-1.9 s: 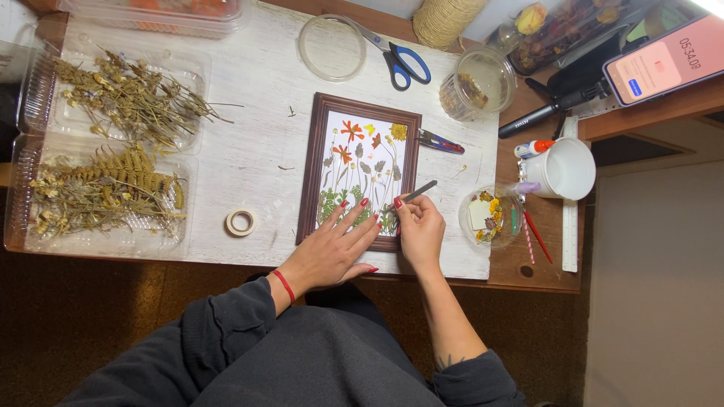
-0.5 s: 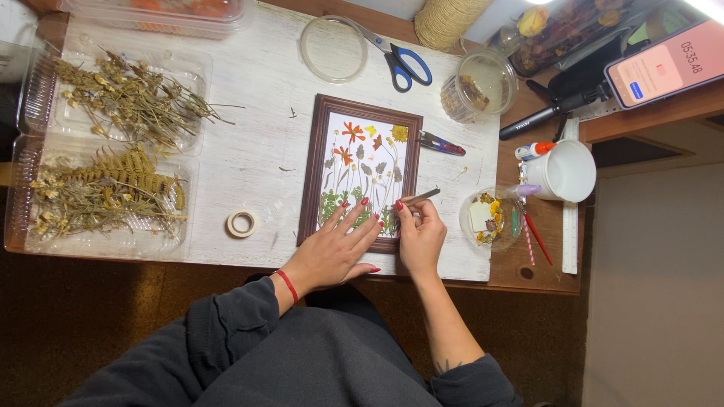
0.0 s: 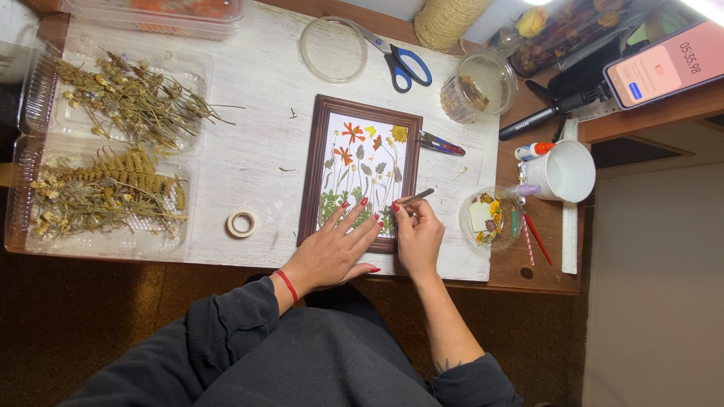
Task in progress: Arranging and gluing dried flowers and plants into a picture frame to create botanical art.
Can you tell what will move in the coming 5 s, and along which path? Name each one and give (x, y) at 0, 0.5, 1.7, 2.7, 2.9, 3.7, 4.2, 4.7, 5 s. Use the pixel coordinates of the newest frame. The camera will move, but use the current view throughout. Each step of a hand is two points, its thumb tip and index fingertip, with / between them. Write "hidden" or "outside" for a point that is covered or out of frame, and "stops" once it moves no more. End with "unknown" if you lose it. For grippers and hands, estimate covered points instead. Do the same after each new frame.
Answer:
dark metal tweezers: (412, 199) (477, 214) (451, 209) (422, 208) (422, 208) (452, 208) (449, 209) (412, 201) (407, 201)
right hand: (397, 206)/(398, 206) (461, 219)/(462, 213) (437, 217)/(436, 216) (407, 212)/(407, 210) (408, 212)/(407, 210) (437, 213)/(441, 215) (431, 212)/(430, 212) (397, 208)/(399, 206) (394, 206)/(397, 207)

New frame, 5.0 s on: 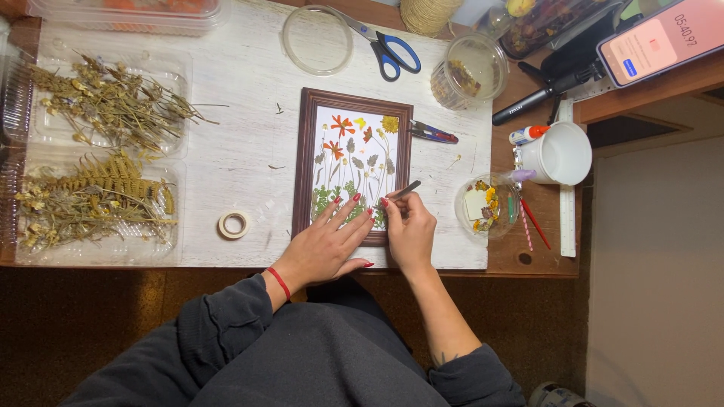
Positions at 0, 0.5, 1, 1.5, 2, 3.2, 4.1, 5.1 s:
dark metal tweezers: (400, 193) (395, 192) (407, 190) (428, 193) (457, 202) (444, 192) (411, 201) (410, 199)
left hand: (369, 264)/(369, 218) (368, 264)/(368, 220) (369, 266)/(370, 222) (366, 264)/(369, 227) (367, 266)/(368, 226) (363, 265)/(365, 236) (365, 262)/(362, 225) (369, 277)/(368, 223)
right hand: (388, 199)/(391, 200) (384, 199)/(390, 201) (392, 197)/(394, 197) (412, 199)/(414, 196) (442, 206)/(452, 202) (431, 200)/(438, 198) (395, 206)/(400, 202) (392, 204)/(398, 203)

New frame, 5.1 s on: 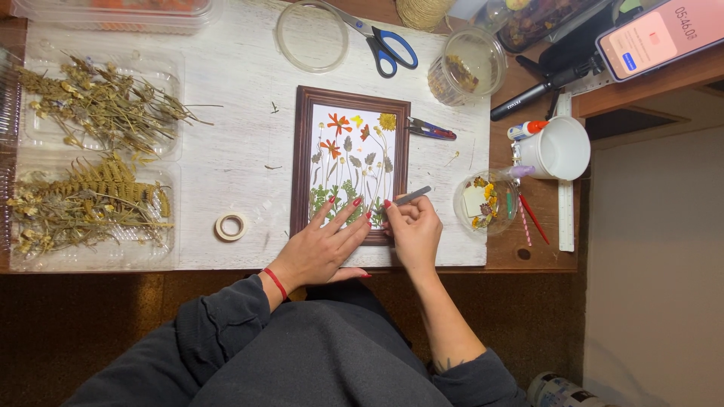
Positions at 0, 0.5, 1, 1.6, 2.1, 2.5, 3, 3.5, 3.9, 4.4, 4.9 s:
dark metal tweezers: (407, 198) (399, 216) (387, 214) (383, 212) (384, 210) (385, 210) (440, 219) (454, 244) (436, 228) (419, 217) (412, 229)
small white tape roll: (231, 227) (231, 227) (231, 227) (231, 227) (231, 227) (231, 227) (231, 227) (231, 227) (235, 221) (242, 212) (279, 234)
left hand: (367, 277)/(365, 223) (367, 276)/(366, 223) (367, 275)/(365, 224) (368, 277)/(366, 223) (368, 278)/(367, 223) (369, 278)/(369, 224) (369, 278)/(370, 232) (248, 251)/(232, 213) (242, 249)/(238, 220) (238, 230)/(235, 197) (274, 260)/(274, 220)
right hand: (389, 203)/(395, 202) (391, 219)/(377, 206) (380, 221)/(371, 206) (375, 220)/(370, 206) (376, 220)/(370, 206) (377, 221)/(369, 206) (436, 213)/(428, 224) (442, 249)/(445, 236) (429, 234)/(442, 223) (418, 225)/(428, 215) (285, 245)/(283, 228)

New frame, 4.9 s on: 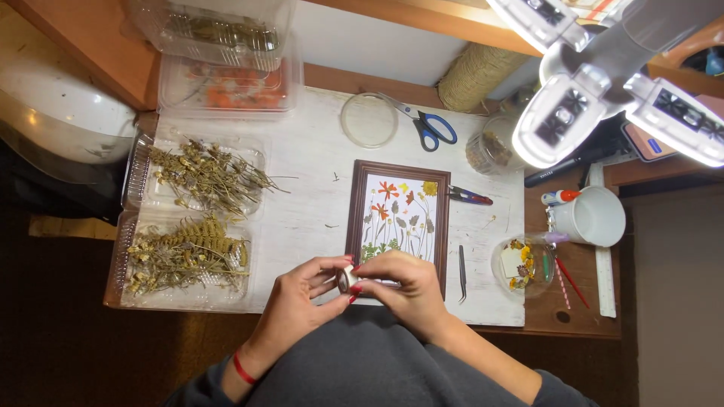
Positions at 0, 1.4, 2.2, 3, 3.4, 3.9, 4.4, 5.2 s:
small white tape roll: (348, 278) (335, 321) (329, 310) (302, 268) hidden hidden hidden (292, 300)
purple and red thread snips: (471, 197) (471, 197) (467, 188) (486, 249) (460, 269) (419, 269) (411, 273) (470, 265)
tiny piece of white tape: hidden hidden hidden (447, 265) (414, 294) (378, 299) hidden hidden
left hand: (348, 299)/(349, 266) (332, 329)/(339, 314) (322, 316)/(331, 301) (308, 290)/(317, 273) (324, 294)/(328, 275) (368, 310)/(372, 290) (339, 306)/(360, 294) (325, 189)/(312, 194)
right hand: (360, 286)/(359, 272) (449, 279)/(450, 274) (474, 200)/(473, 193) (480, 265)/(478, 265) (447, 294)/(445, 296) (412, 300)/(412, 295) (411, 298)/(404, 288) (477, 290)/(477, 275)

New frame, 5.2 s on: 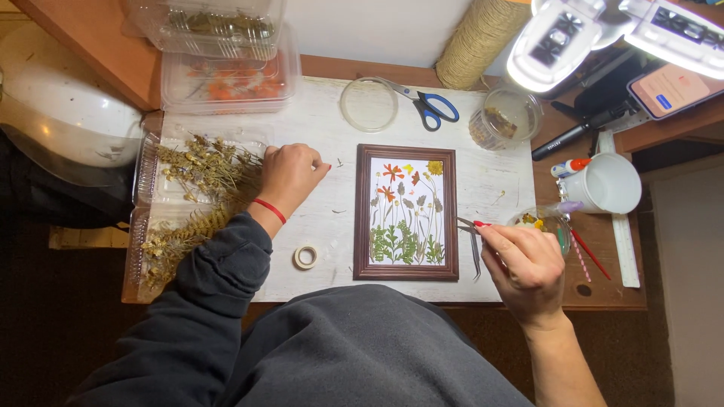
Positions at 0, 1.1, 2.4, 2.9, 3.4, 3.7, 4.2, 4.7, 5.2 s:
purple and red thread snips: (477, 227) (444, 245) (453, 267) (446, 243) (442, 246) (447, 243) (438, 300) (424, 350) (424, 341)
tiny piece of white tape: hidden (399, 233) (399, 235) (400, 231) (400, 247) (400, 257) (400, 274) (400, 320) hidden
left hand: (329, 165)/(316, 172) (388, 229)/(390, 217) (383, 239)/(395, 221) (389, 251)/(400, 218) (394, 248)/(401, 217) (390, 246)/(395, 215) (375, 247)/(400, 245) (378, 287)/(403, 296) (382, 294)/(404, 304)
right hand: (485, 244)/(483, 227) (410, 246)/(406, 238) (425, 243)/(415, 230) (411, 241)/(403, 231) (411, 241)/(404, 235) (415, 241)/(406, 237) (433, 274)/(417, 265) (428, 323)/(395, 314) (422, 324)/(401, 320)

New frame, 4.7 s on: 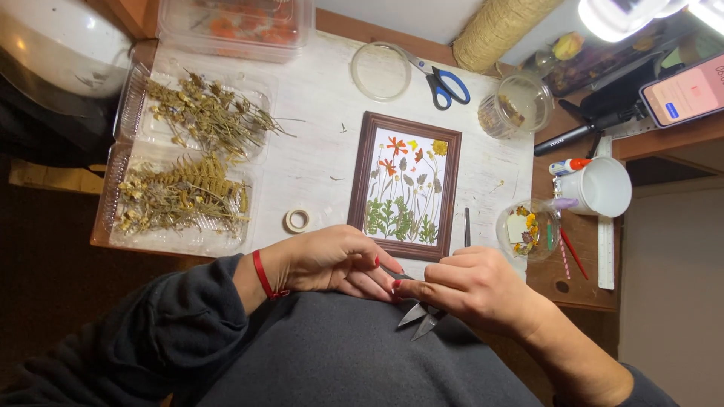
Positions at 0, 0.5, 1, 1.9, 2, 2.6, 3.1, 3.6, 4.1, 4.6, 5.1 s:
purple and red thread snips: (427, 317) (429, 308) (434, 302) (443, 242) (442, 242) (427, 239) (421, 238) (406, 237) (400, 240) (400, 245) (401, 238)
left hand: (375, 256)/(398, 269) (378, 263)/(397, 277) (379, 259)/(394, 273) (343, 194)/(353, 187) (331, 179)/(339, 169) (323, 160)/(326, 154) (343, 168)/(346, 170) (374, 234)/(391, 201) (375, 235)/(381, 220) stops
right hand: (424, 296)/(393, 283) (417, 296)/(397, 289) (422, 297)/(399, 288) (407, 245)/(405, 235) (407, 243)/(406, 235) (401, 244)/(397, 235) (394, 242)/(391, 236) (375, 243)/(378, 220) (380, 244)/(379, 226) (381, 246)/(377, 232) (387, 239)/(379, 225)

